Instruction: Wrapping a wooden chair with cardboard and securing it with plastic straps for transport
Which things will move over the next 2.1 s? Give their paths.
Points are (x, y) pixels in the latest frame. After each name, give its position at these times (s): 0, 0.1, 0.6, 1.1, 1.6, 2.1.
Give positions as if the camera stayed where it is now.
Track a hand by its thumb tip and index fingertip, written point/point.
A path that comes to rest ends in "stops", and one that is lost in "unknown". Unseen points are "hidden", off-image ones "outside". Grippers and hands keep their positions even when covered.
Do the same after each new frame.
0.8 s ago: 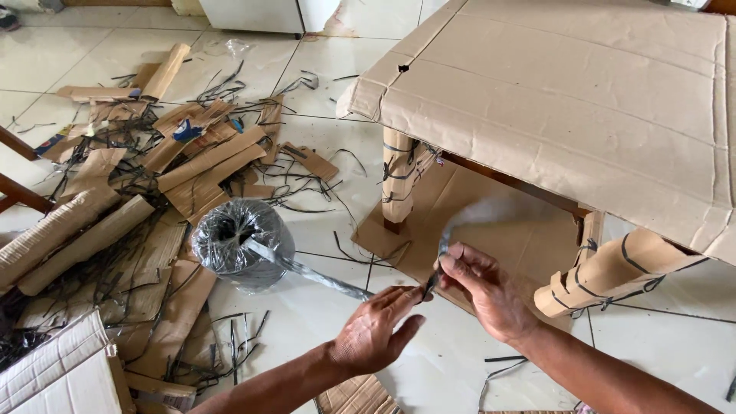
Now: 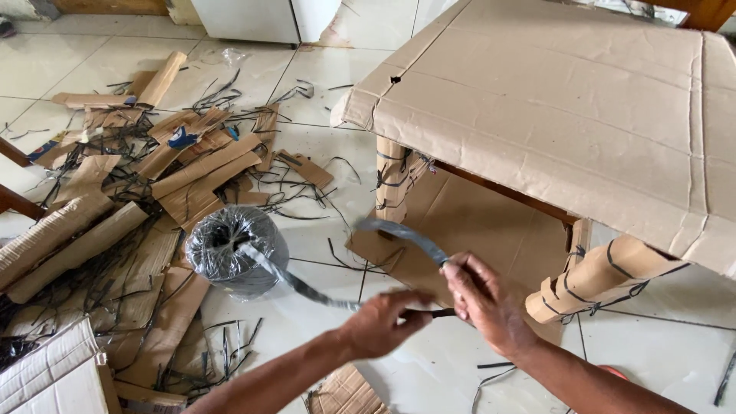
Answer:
black plastic strap: (437, 312) (452, 313) (454, 293) (438, 262) (417, 248) (445, 241)
left hand: (426, 320)/(434, 306) (430, 326)/(442, 322) (435, 269)/(440, 263) (395, 231)/(398, 239) (319, 183)/(326, 183) (410, 200)/(413, 211)
right hand: (453, 272)/(446, 280) (463, 262)/(456, 271) (460, 270)/(453, 277) (470, 289)/(461, 298) (481, 298)/(478, 303) (464, 257)/(462, 261)

